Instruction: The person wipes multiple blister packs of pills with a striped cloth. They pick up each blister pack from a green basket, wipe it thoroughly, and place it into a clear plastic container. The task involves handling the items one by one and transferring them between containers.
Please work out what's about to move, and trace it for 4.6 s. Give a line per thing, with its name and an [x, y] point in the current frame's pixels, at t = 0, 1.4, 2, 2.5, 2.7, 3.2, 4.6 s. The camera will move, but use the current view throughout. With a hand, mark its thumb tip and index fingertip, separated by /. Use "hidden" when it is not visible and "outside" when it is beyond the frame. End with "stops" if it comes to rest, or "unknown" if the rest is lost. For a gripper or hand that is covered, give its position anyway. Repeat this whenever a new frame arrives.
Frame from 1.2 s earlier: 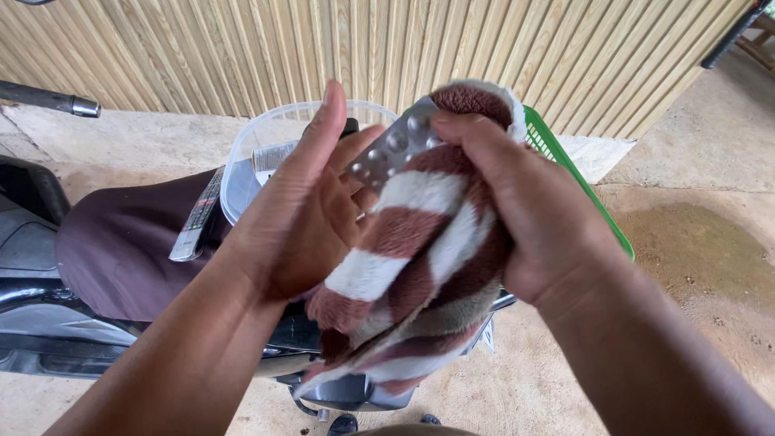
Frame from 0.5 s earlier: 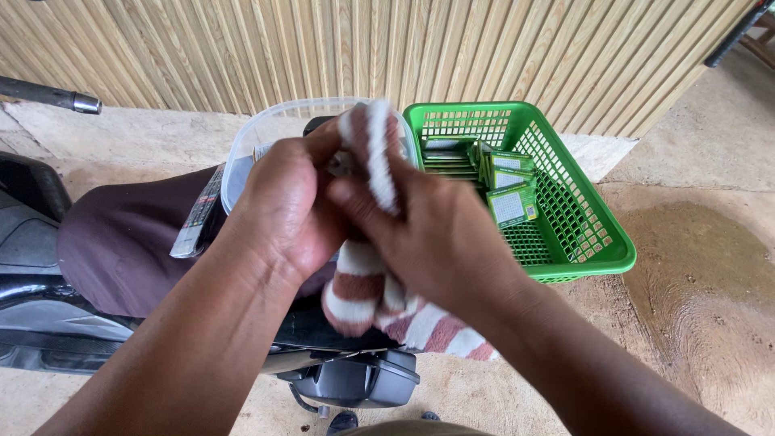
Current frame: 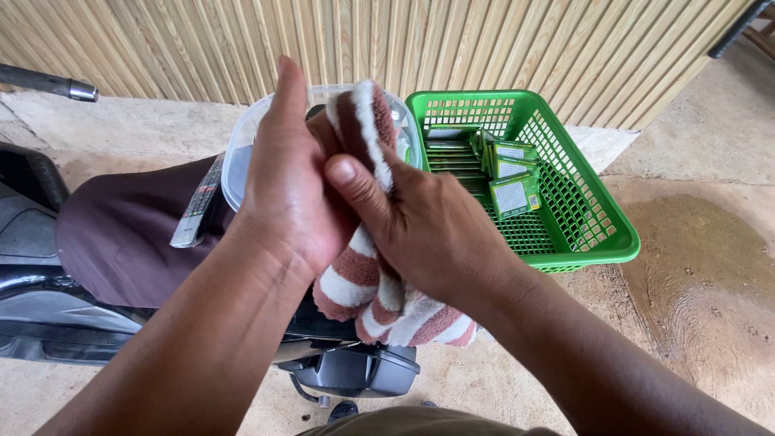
brown and white striped cloth: [375, 242] [489, 289] [568, 268] [332, 207] [176, 163] [220, 231] [269, 222]
silver pill blister pack: hidden [287, 147] [289, 199] stops
small green medicine carton: [515, 194] [515, 194] [515, 194] [515, 194] [515, 194] [515, 194] [552, 149]
left hand: [281, 55]/[392, 105] [255, 134]/[264, 125] [405, 141]/[396, 110] [313, 113]/[332, 107] [192, 62]/[221, 69] [191, 186]/[194, 183] [521, 147]/[527, 128]
right hand: [354, 166]/[375, 211] [475, 237]/[476, 260] [593, 245]/[564, 235] [545, 212]/[507, 187] [491, 223]/[464, 221] [497, 208]/[491, 210] [595, 134]/[569, 140]

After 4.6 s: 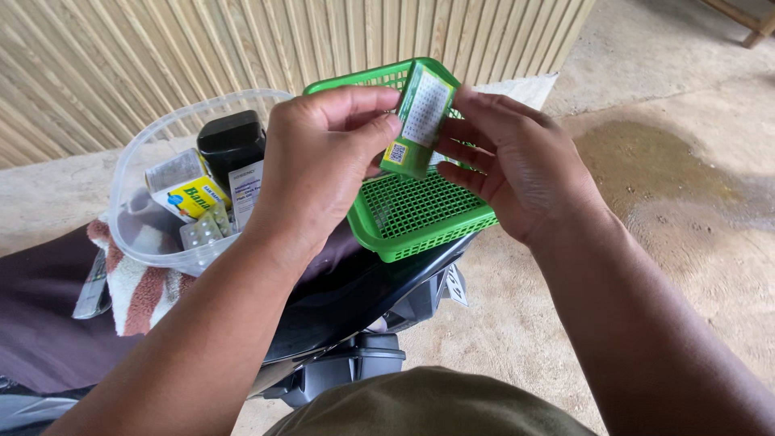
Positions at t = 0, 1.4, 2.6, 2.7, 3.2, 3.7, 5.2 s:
small green medicine carton: [419, 119] [423, 155] [391, 115] [385, 109] [394, 118] [384, 109] [254, 94]
green blister pack: hidden hidden hidden hidden [387, 113] [449, 117] [409, 220]
left hand: [398, 123]/[402, 102] [407, 189]/[397, 162] [356, 130]/[369, 95] [359, 134]/[376, 92] [337, 134]/[321, 45] [336, 132]/[323, 56] [259, 106]/[226, 57]
right hand: [468, 92]/[450, 104] [446, 119]/[447, 114] [417, 129]/[429, 119] [400, 137]/[420, 130] [445, 134]/[445, 124] [455, 113]/[458, 118] [537, 76]/[521, 97]

